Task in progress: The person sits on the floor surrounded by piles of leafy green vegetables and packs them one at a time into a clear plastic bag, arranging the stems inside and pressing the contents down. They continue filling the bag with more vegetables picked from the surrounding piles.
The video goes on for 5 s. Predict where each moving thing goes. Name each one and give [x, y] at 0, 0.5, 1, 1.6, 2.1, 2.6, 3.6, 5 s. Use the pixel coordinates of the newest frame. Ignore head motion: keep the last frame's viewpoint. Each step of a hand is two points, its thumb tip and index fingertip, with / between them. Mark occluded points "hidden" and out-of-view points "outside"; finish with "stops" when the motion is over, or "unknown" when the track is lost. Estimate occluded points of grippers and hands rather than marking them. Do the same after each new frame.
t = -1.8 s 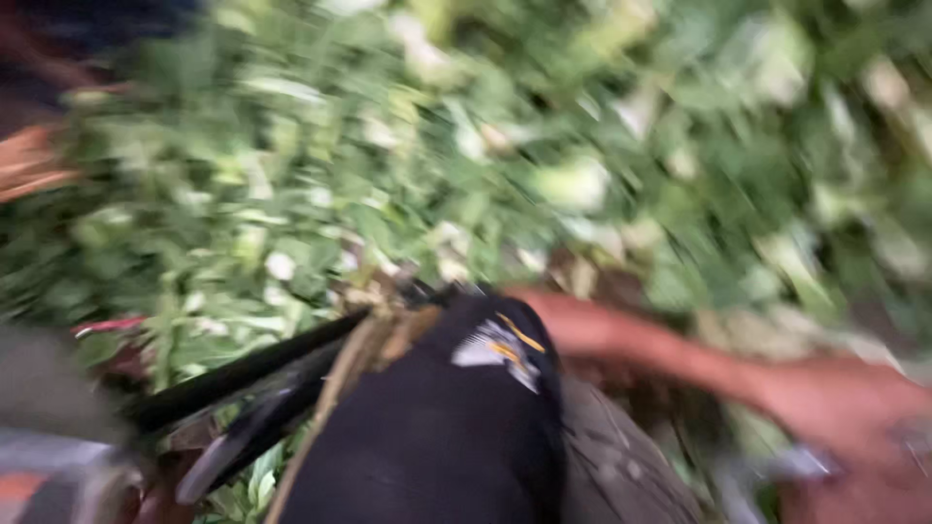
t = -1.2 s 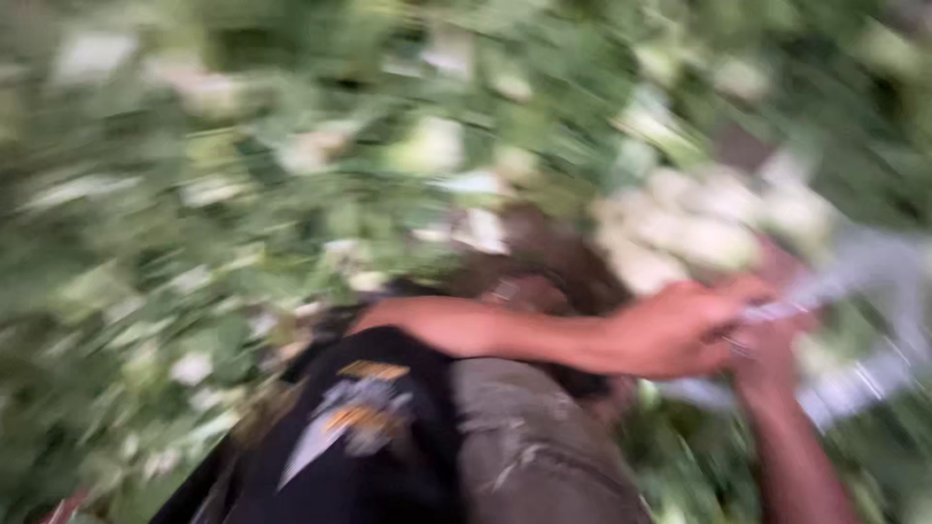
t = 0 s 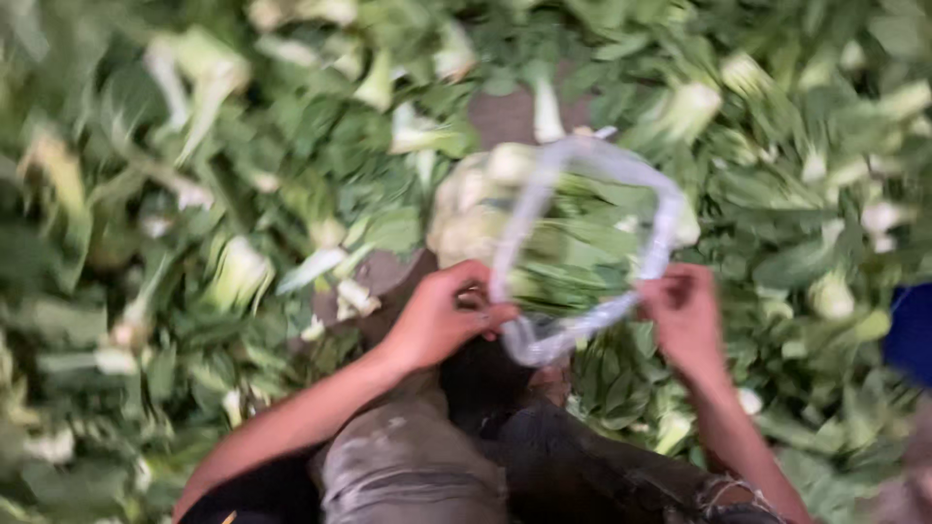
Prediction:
clear plastic bag of bok choy: [561, 240] [519, 242] [550, 245] [550, 245] [550, 245] [550, 245] [550, 245] [536, 221]
left hand: [510, 312]/[501, 300] [374, 263]/[383, 256] [415, 204]/[397, 171] [425, 135]/[410, 111] [309, 264]/[298, 229] [354, 323]/[351, 315] [410, 261]/[413, 252] [472, 180]/[518, 124]
right hand: [646, 283]/[666, 268] [615, 287]/[621, 284] [616, 250]/[645, 234] [622, 192]/[610, 191] unknown

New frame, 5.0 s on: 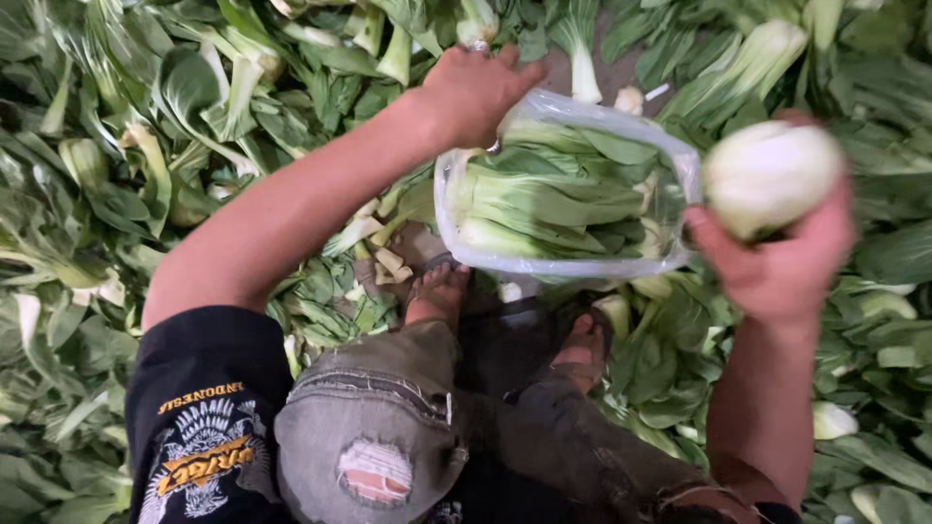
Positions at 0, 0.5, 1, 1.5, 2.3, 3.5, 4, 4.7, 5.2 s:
clear plastic bag of bok choy: [565, 186] [568, 187] [572, 190] [566, 196] [561, 179] [521, 180] [502, 179] [552, 184] [572, 204]
bok choy with thick white base: [772, 178] [551, 161] [530, 139] [558, 160] hidden hidden hidden hidden hidden
left hand: [494, 144]/[542, 77] [491, 127]/[512, 71] [488, 115]/[491, 97] [465, 120]/[461, 93] [484, 97]/[497, 56] [628, 155]/[618, 137] [618, 153]/[616, 136] [485, 185]/[484, 135] [575, 243]/[621, 183]
right hand: [699, 211]/[787, 142] [532, 205]/[577, 110] [485, 181]/[501, 142] [477, 171]/[494, 132] [532, 167]/[542, 113] [590, 233]/[611, 166] [565, 249]/[589, 157] [729, 255]/[773, 232] [636, 184]/[646, 177]

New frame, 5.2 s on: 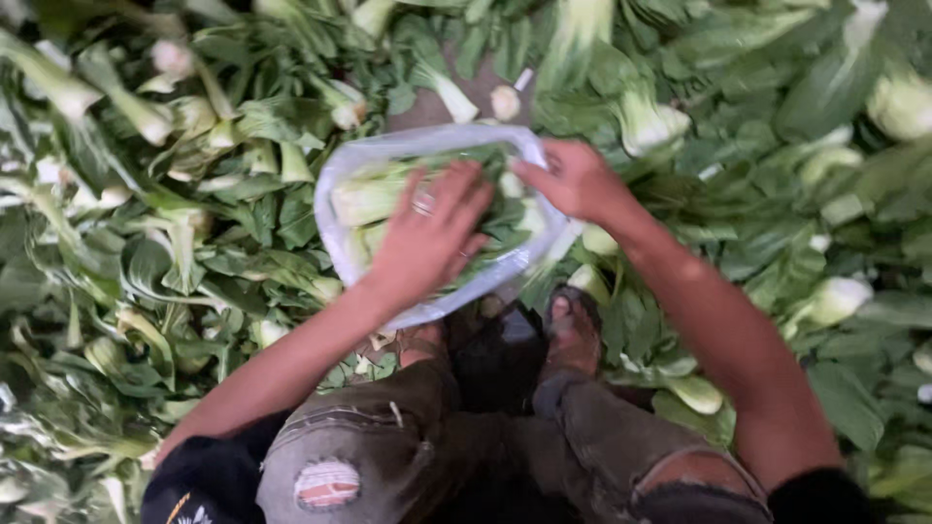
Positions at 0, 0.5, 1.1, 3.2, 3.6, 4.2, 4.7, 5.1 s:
clear plastic bag of bok choy: [440, 221] [447, 230] [438, 215] [440, 210] [440, 210] [457, 177] [442, 170] [465, 306]
left hand: [483, 246]/[486, 180] [478, 260]/[477, 197] [467, 245]/[466, 181] [327, 321]/[331, 313] [361, 258]/[312, 212] [337, 145]/[342, 171] [362, 184]/[349, 205] [376, 429]/[371, 426]
right hand: [521, 169]/[534, 156] [516, 147]/[520, 135] [815, 105]/[884, 38] unknown

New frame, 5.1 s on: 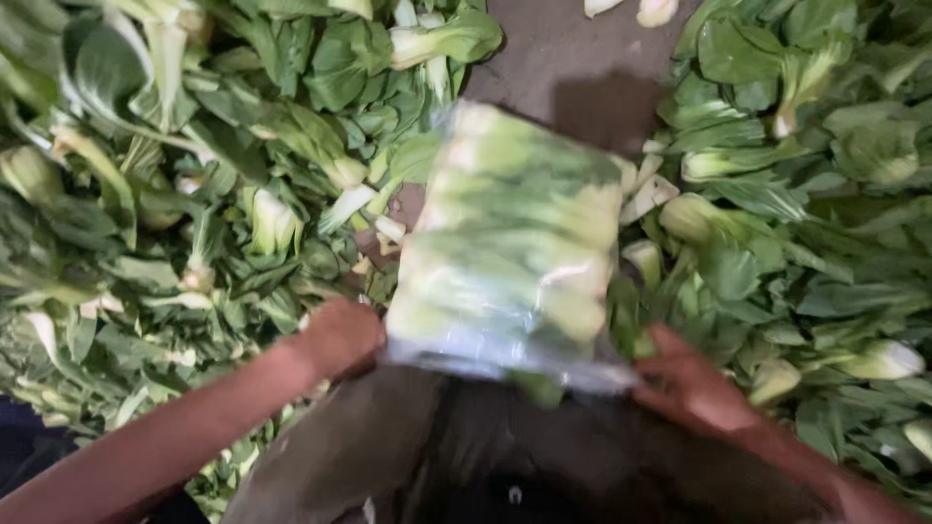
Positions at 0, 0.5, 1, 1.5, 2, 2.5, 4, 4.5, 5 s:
clear plastic bag of bok choy: [510, 247] [517, 255] [511, 252] [523, 242] [529, 236] [585, 122] [600, 147] [559, 112] [559, 112]
large bok choy: [631, 313] [639, 317] [641, 316] [661, 297] [677, 286] [836, 63] [912, 43] outside [605, 200]
left hand: [371, 347]/[365, 343] [372, 347]/[373, 339] [367, 347]/[364, 343] [350, 359]/[349, 358] [354, 357]/[355, 351] [409, 150]/[408, 186] [485, 100]/[488, 55] outside [632, 264]/[649, 165]
right hand: [642, 390]/[633, 366] [647, 409]/[637, 385] [642, 401]/[634, 381] [661, 382]/[653, 361] [668, 364]/[659, 348] [794, 149]/[782, 150] [786, 115]/[810, 107] [792, 18]/[799, 24] [898, 73]/[855, 27]

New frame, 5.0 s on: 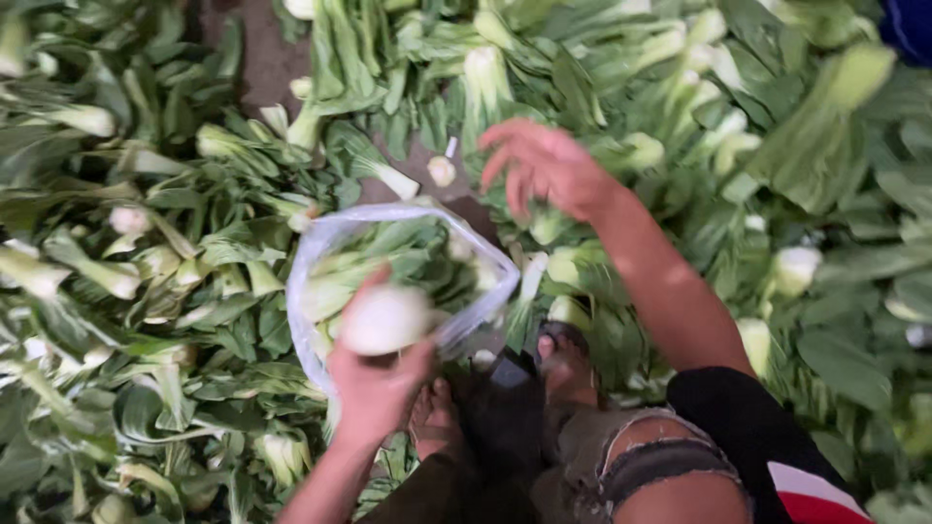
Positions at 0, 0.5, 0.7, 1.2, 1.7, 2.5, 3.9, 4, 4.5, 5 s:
large bok choy: [386, 320] [333, 436] [355, 396] [409, 297] [396, 319] [452, 355] [391, 365] [359, 393] [264, 435] [240, 426]
small bok choy: hidden [492, 80] [499, 94] [489, 195] [475, 335] [457, 304] [412, 325] [370, 342] [277, 399] [249, 356]
left hand: [433, 343]/[402, 287] [343, 434]/[352, 385] [302, 341]/[319, 305] [404, 264]/[411, 219] [416, 306]/[403, 242] [497, 383]/[444, 277] [424, 382]/[398, 285] [392, 417]/[349, 305] [317, 433]/[277, 369] [299, 368]/[248, 299]
right hand: [511, 157]/[483, 150] [514, 38]/[518, 14] [499, 79]/[516, 52] [476, 341]/[491, 282] [444, 362]/[457, 313] [480, 326]/[482, 289] unknown

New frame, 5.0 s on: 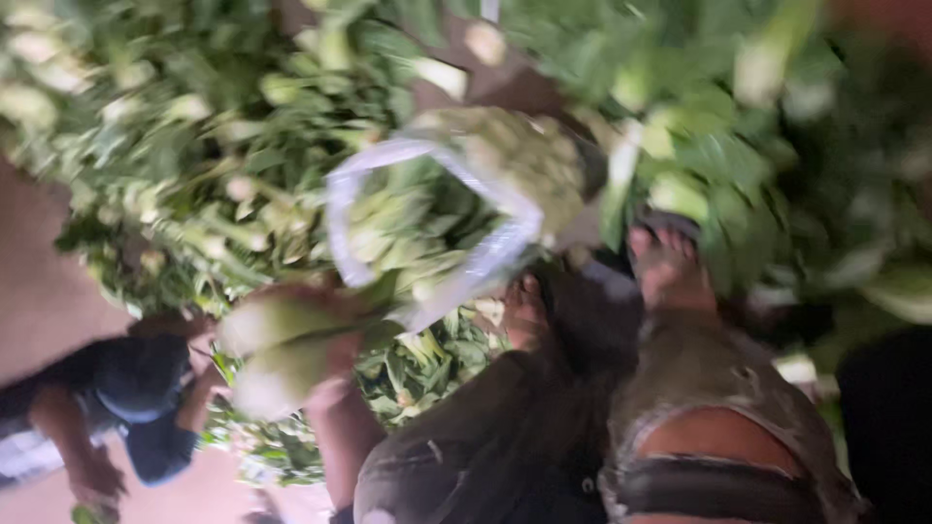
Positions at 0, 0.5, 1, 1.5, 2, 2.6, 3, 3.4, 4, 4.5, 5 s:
clear plastic bag of bok choy: [451, 207] [451, 207] [451, 207] [451, 207] [451, 207] [451, 207] [451, 207] [454, 204] [458, 217] [467, 203] [479, 209]
large bok choy: [284, 378] [414, 358] [439, 328] [403, 336] [417, 312] [439, 316] [382, 315] [487, 234] [514, 257] [507, 248] [522, 263]
small bok choy: [280, 323] [433, 301] [453, 271] [414, 279] [410, 255] [436, 263] [334, 276] [471, 194] [505, 219] [473, 226] [496, 235]
bok choy with round base: hidden [483, 234] [465, 233] [440, 228] [407, 201] [432, 197] [303, 216] [451, 163] [479, 187] [450, 205] [450, 205]
slender bok choy: hidden [527, 247] [497, 245] [553, 219] [465, 213] [422, 149] [300, 177] [417, 163] [439, 178] [421, 183] [421, 183]
left hand: [317, 329]/[276, 270] [481, 359]/[434, 263] [487, 328]/[424, 223] [469, 333]/[383, 228] [468, 288]/[349, 220] [488, 286]/[366, 201] [358, 272]/[277, 246] [452, 233]/[426, 171] [520, 282]/[479, 219] [481, 287]/[478, 261] [499, 314]/[499, 268]
right hand: [560, 322]/[499, 233] [493, 293]/[449, 230] [475, 279]/[425, 231] [531, 245]/[545, 78] [476, 235]/[462, 174] [449, 197]/[428, 138] [575, 99]/[579, 74] [564, 212]/[566, 178] [571, 244]/[587, 197] [496, 322]/[478, 304] [509, 342]/[484, 320]

